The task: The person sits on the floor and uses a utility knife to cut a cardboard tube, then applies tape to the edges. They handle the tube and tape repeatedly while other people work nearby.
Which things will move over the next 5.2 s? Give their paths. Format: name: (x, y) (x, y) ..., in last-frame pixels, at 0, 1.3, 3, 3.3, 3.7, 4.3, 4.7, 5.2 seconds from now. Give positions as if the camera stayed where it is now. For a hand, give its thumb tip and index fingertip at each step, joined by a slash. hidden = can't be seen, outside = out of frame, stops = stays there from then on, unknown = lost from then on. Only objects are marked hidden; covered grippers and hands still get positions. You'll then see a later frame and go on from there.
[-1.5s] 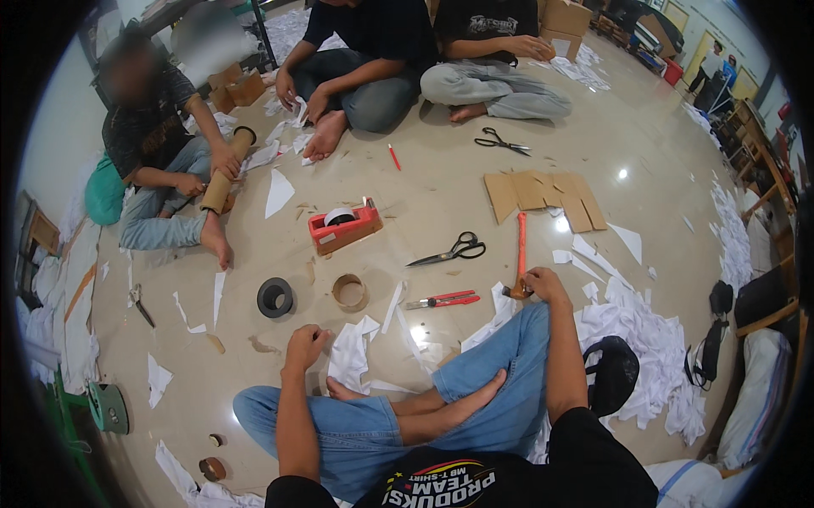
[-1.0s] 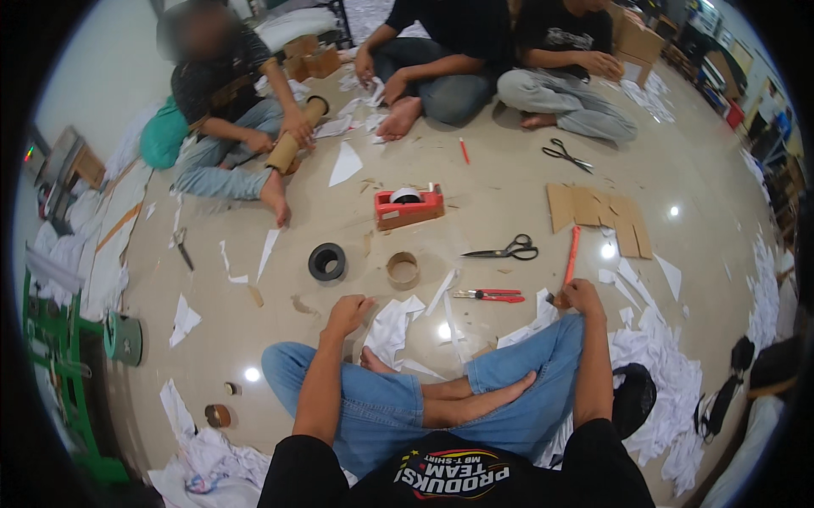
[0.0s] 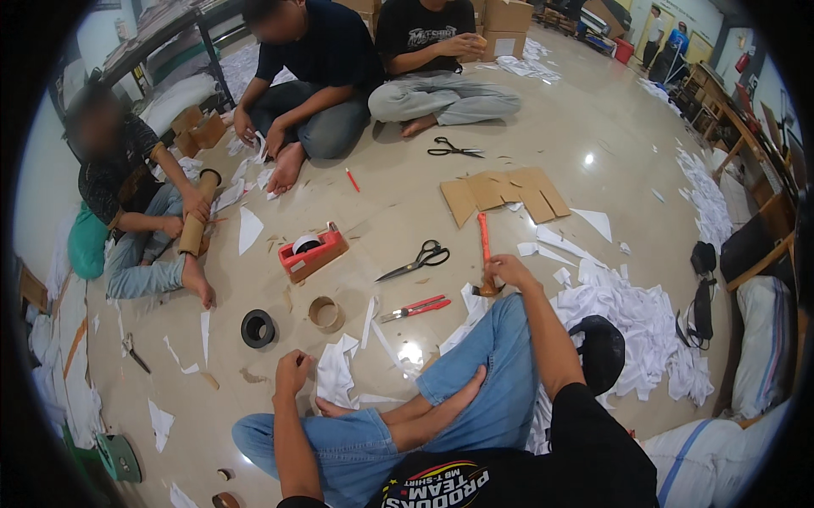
right hand: (482, 267)/(483, 262) (485, 267)/(495, 256) (485, 261)/(503, 240) (485, 254)/(503, 227) (488, 255)/(500, 239) (490, 257)/(501, 241) (491, 255)/(501, 241) (489, 264)/(491, 269)

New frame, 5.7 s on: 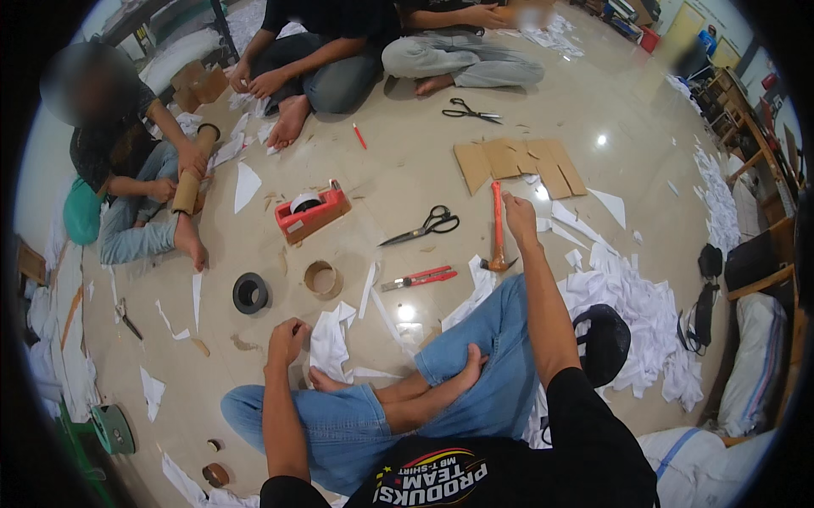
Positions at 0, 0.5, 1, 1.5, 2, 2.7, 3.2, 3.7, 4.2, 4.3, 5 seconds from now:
hammer with orange handle: (499, 226) (488, 220) (377, 184) (393, 166) (359, 157) (453, 175) (532, 213) (520, 214) stops
left hand: (306, 327)/(304, 328) (309, 327)/(306, 327) (310, 327)/(308, 327) (313, 324)/(311, 324) (312, 324)/(311, 324) (311, 316)/(312, 322) (314, 320)/(312, 322) (307, 320)/(302, 313) (335, 263)/(317, 254) (343, 266)/(327, 258) (341, 270)/(333, 265)
right hand: (503, 195)/(505, 213) (485, 242)/(496, 239) (385, 202)/(392, 202) (398, 178)/(404, 179) (366, 169)/(373, 168) (460, 190)/(468, 187) (531, 230)/(535, 224) (508, 227)/(511, 222) (506, 231)/(507, 226) stops

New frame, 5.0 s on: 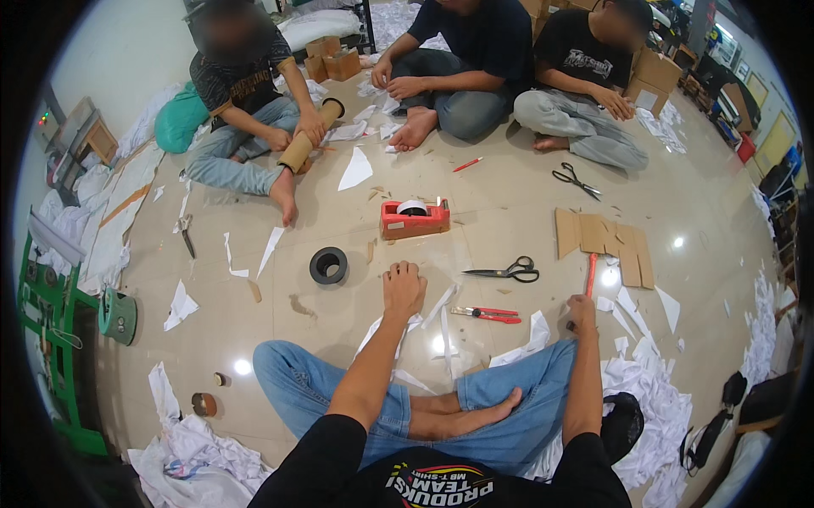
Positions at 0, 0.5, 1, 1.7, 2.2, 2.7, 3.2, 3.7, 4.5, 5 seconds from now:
short cardboard tube: (404, 278) (406, 279) (403, 284) (401, 290) (396, 283) (388, 279) (377, 255) (377, 267) (388, 282) (390, 284)
red utility knife: (488, 314) (488, 314) (488, 314) (488, 314) (488, 313) (492, 319) (455, 291) (429, 289) (407, 287) (406, 286)
left hand: (421, 280)/(415, 272) (425, 279)/(423, 278) (418, 292)/(405, 267) (416, 309)/(382, 276) (413, 294)/(387, 269) (388, 277)/(384, 262) (372, 249)/(379, 234) (381, 270)/(380, 246) (373, 280)/(397, 257) (377, 287)/(398, 257)
right hand: (569, 302)/(571, 298) (529, 306)/(527, 292) (537, 302)/(533, 295) (536, 302)/(532, 294) (517, 314)/(516, 300) (507, 327)/(509, 315) (465, 307)/(462, 287) (453, 275)/(439, 278) (420, 295)/(430, 271) (415, 294)/(426, 271)

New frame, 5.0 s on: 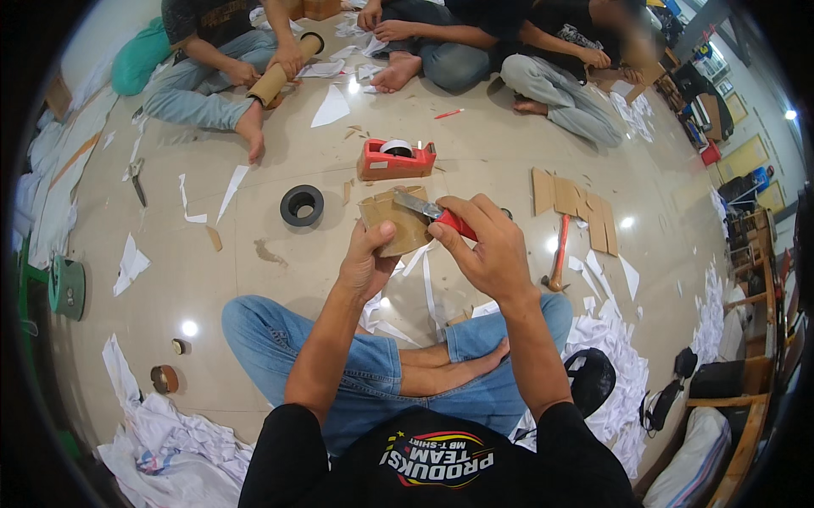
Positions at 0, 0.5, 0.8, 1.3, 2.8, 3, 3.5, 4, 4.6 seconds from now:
short cardboard tube: (397, 221) (398, 223) (402, 226) (403, 229) (422, 232) (419, 230) (418, 232) (420, 234) (429, 242)
red utility knife: (444, 217) (446, 218) (454, 221) (447, 223) (489, 232) (497, 236) (461, 241) (471, 224) (477, 227)
left hand: (387, 223)/(400, 194) (391, 229)/(401, 193) (394, 231)/(407, 196) (392, 232)/(411, 199) (442, 261)/(408, 200) (441, 257)/(405, 198) (438, 255)/(406, 202) (439, 261)/(409, 204) (444, 267)/(419, 213)
right hand: (435, 230)/(446, 206) (436, 232)/(447, 207) (445, 234)/(455, 210) (444, 233)/(453, 210) (466, 237)/(469, 258) (468, 238)/(473, 255) (438, 245)/(442, 234) (445, 229)/(440, 235) (455, 226)/(451, 240)

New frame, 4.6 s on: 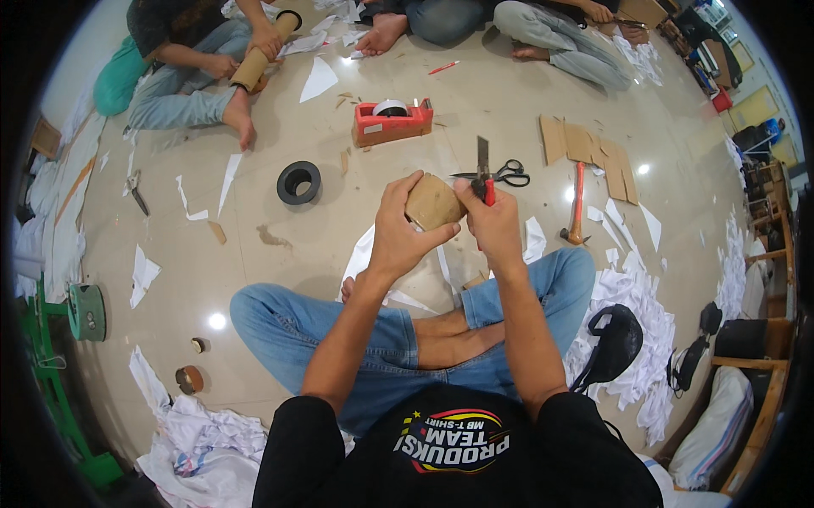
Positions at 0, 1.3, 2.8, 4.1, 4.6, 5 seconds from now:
short cardboard tube: (434, 203) (404, 189) (389, 166) stops
red utility knife: (485, 182) (504, 218) stops
strip of clear tape: hidden hidden hidden hidden (428, 162) (444, 180)
left hand: (452, 229)/(419, 173) (409, 229)/(391, 186) (388, 168)/(381, 130) (395, 154)/(375, 115) (388, 149)/(372, 103) (386, 148)/(372, 102)
right hand: (459, 183)/(458, 198) (459, 175)/(472, 151) (411, 160)/(423, 142) (416, 136)/(417, 138) (444, 176)/(449, 167) (469, 204)/(475, 196)

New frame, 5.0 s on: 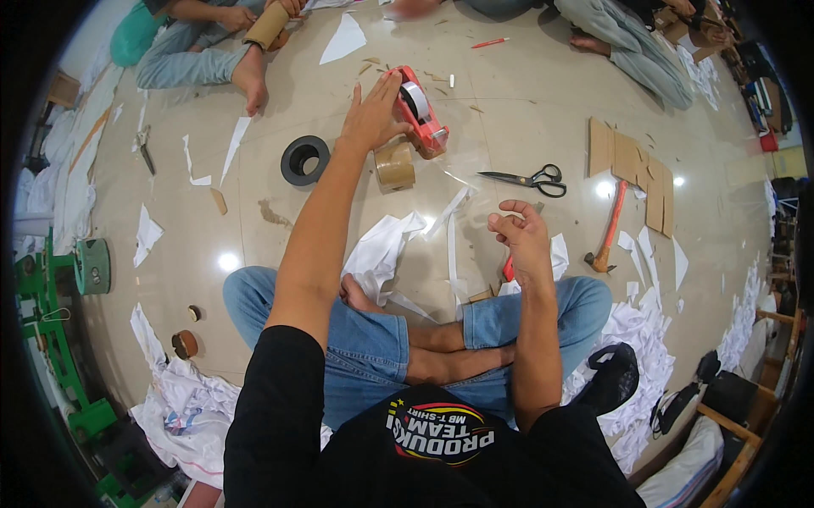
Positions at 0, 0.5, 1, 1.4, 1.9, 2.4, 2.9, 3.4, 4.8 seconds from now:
red tape dispenser: (418, 112) (414, 112) (408, 106) (407, 100) (391, 86) (390, 84) (388, 85) (400, 87) (400, 87)
strip of clear tape: (467, 182) (466, 182) (466, 179) (471, 197) (488, 245) (490, 242) (491, 241) (496, 241) (478, 250)
left hand: (408, 128)/(397, 74) (399, 113)/(377, 77) (419, 133)/(442, 138) (408, 120)/(434, 126) (399, 101)/(418, 110) (415, 107)/(415, 111) (414, 109)/(414, 115) (419, 105)/(418, 108) (376, 145)/(371, 148)
right hand: (491, 216)/(500, 205) (491, 214)/(494, 204) (488, 209)/(486, 215) (509, 250)/(510, 257) (550, 357)/(550, 361) (549, 352)/(550, 357) (547, 353)/(547, 356) (557, 354)/(556, 357) (574, 337)/(575, 344)

